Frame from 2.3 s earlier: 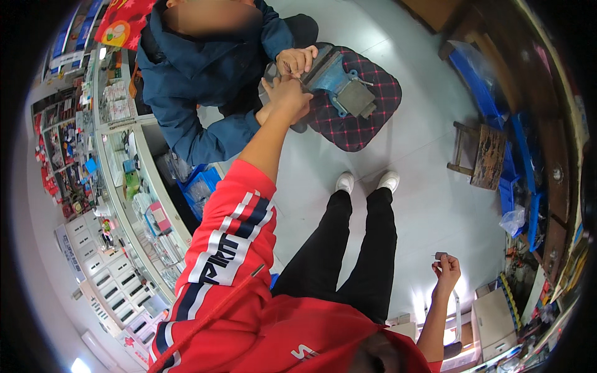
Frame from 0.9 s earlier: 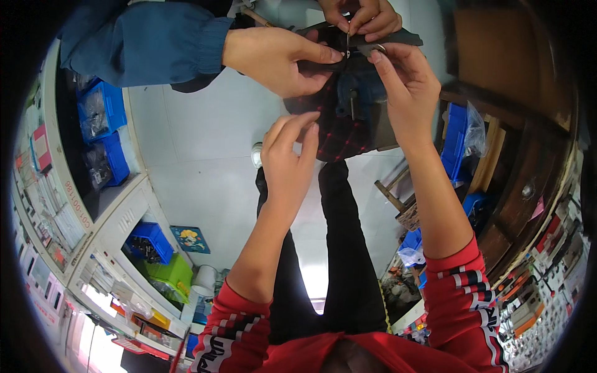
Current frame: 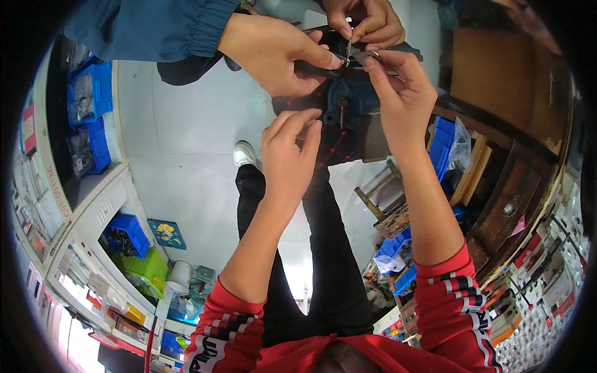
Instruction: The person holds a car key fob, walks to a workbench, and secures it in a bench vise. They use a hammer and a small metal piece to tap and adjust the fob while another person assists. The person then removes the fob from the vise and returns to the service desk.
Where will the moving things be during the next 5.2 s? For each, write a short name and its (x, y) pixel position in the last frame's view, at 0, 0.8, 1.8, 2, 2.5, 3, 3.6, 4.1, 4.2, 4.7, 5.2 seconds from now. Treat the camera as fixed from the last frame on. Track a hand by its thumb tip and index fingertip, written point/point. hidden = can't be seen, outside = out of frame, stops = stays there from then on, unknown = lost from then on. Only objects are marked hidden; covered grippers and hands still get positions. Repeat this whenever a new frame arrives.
small flat metal piece: (366, 57) (363, 56) (365, 62) (283, 95) (197, 149) (151, 158) (173, 141) (177, 171) (188, 162) (314, 85) (313, 75)
wooden-handled claw hammer: hidden hidden hidden (211, 47) hidden hidden (301, 24) (203, 179) (206, 260) (369, 268) (365, 249)
left hand: (316, 124)/(315, 114) (324, 122)/(324, 114) (318, 115)/(316, 105) (250, 150)/(246, 138) (198, 153)/(196, 152) (155, 153)/(157, 154) (175, 142)/(176, 137) (179, 173)/(180, 168) (188, 183)/(189, 176) (317, 90)/(314, 81) (321, 78)/(316, 72)
right hand: (369, 62)/(377, 54) (366, 59)/(372, 53) (371, 65)/(378, 60) (374, 100)/(379, 96) (258, 56)/(256, 54) (291, 26)/(301, 23) (296, 29)/(297, 29) (218, 165)/(223, 154) (226, 224)/(228, 198) (352, 272)/(358, 244) (364, 272)/(363, 240)

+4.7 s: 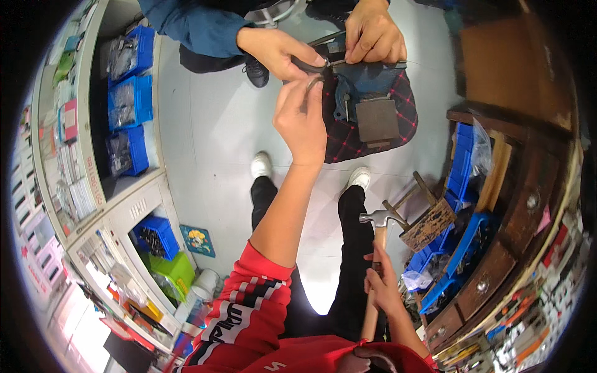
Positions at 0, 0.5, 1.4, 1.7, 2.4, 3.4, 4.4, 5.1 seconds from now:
small flat metal piece: (314, 81) (313, 73) (317, 61) (317, 59) (330, 56) stops
wooden-handled claw hammer: (379, 256) (378, 241) (390, 232) (394, 232) (422, 124) (374, 94) (391, 83) (370, 86)
left hand: (318, 85)/(315, 78) (320, 75)/(315, 71) (321, 65)/(317, 61) (321, 64)/(318, 60) (331, 61)/(326, 55) stops
right hand: (368, 272)/(375, 243) (381, 273)/(381, 240) (390, 266)/(392, 233) (392, 266)/(396, 232) (423, 165)/(429, 124) (395, 123)/(394, 76) (402, 111)/(399, 63) (399, 116)/(396, 74)

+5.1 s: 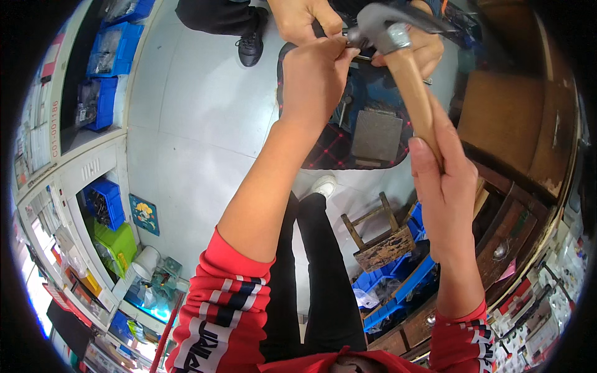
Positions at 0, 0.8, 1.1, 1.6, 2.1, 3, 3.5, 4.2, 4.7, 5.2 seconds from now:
small flat metal piece: (354, 44) (354, 44) (356, 44) (356, 43) (355, 42) (358, 44) (356, 43) (250, 146) (217, 152) (219, 147)
wooden-handled claw hammer: (414, 98) (424, 96) (439, 101) (439, 101) (438, 99) (446, 94) (466, 162) (362, 262) (312, 138) (316, 137)
left hand: (353, 51)/(347, 46) (352, 51)/(347, 46) (352, 53)/(346, 49) (354, 47)/(349, 38) (355, 51)/(351, 45) (357, 54)/(350, 45) (354, 50)/(353, 42) (253, 147)/(259, 143) (217, 153)/(225, 154) (219, 148)/(226, 148)
right hand: (416, 142)/(428, 94) (422, 139)/(432, 89) (422, 138)/(434, 85) (425, 138)/(432, 92) (420, 136)/(425, 87) (436, 130)/(446, 80) (448, 212)/(458, 171) (361, 283)/(369, 255) (316, 167)/(318, 139) (321, 171)/(323, 142)

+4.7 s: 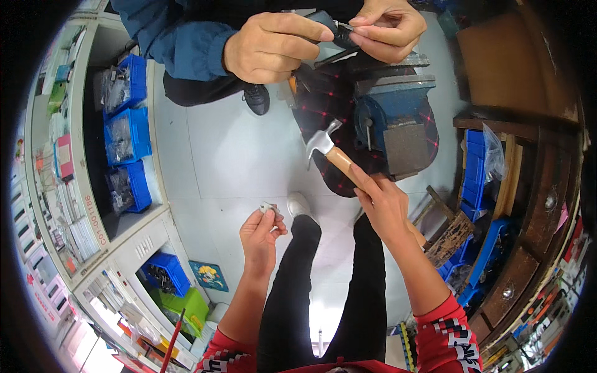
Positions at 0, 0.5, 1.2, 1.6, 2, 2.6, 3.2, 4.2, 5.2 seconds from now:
small flat metal piece: (269, 208) (268, 203) (284, 195) (299, 188) (301, 183) (315, 184) (266, 216) (249, 196) (467, 96)
wooden-handled claw hammer: (350, 170) (352, 165) (354, 162) (357, 161) (360, 159) (358, 141) stops
black car key fob with bunch of keys: (322, 24) (322, 24) (322, 24) (322, 24) (322, 24) (322, 24) (322, 24) (346, 35) (445, 156)
left hand: (269, 210)/(276, 208) (269, 205)/(276, 202) (286, 198)/(290, 197) (302, 192)/(308, 189) (303, 188)/(309, 185) (319, 185)/(326, 185) (263, 220)/(272, 218) (246, 196)/(257, 196) (473, 111)/(472, 102)
right hand: (362, 192)/(355, 167) (367, 193)/(359, 166) (368, 192)/(362, 165) (370, 196)/(365, 165) (370, 192)/(367, 164) (348, 95)/(346, 57) (357, 37)/(350, 39) (338, 34)/(343, 33) (400, 164)/(433, 130)

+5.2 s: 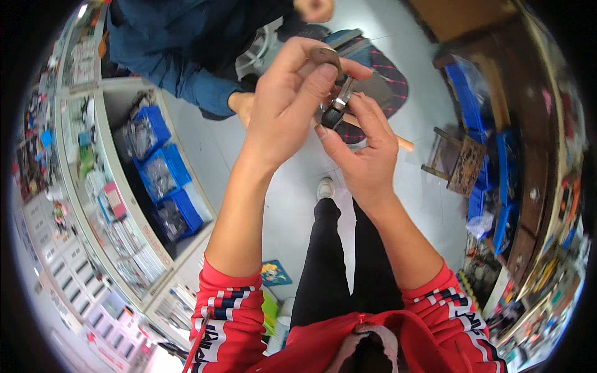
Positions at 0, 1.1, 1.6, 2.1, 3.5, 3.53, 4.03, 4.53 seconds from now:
small flat metal piece: (324, 59) hidden hidden hidden (440, 338) stops
black car key fob with bunch of keys: (335, 112) hidden hidden outside (416, 371) (416, 370) (423, 359) (428, 359)

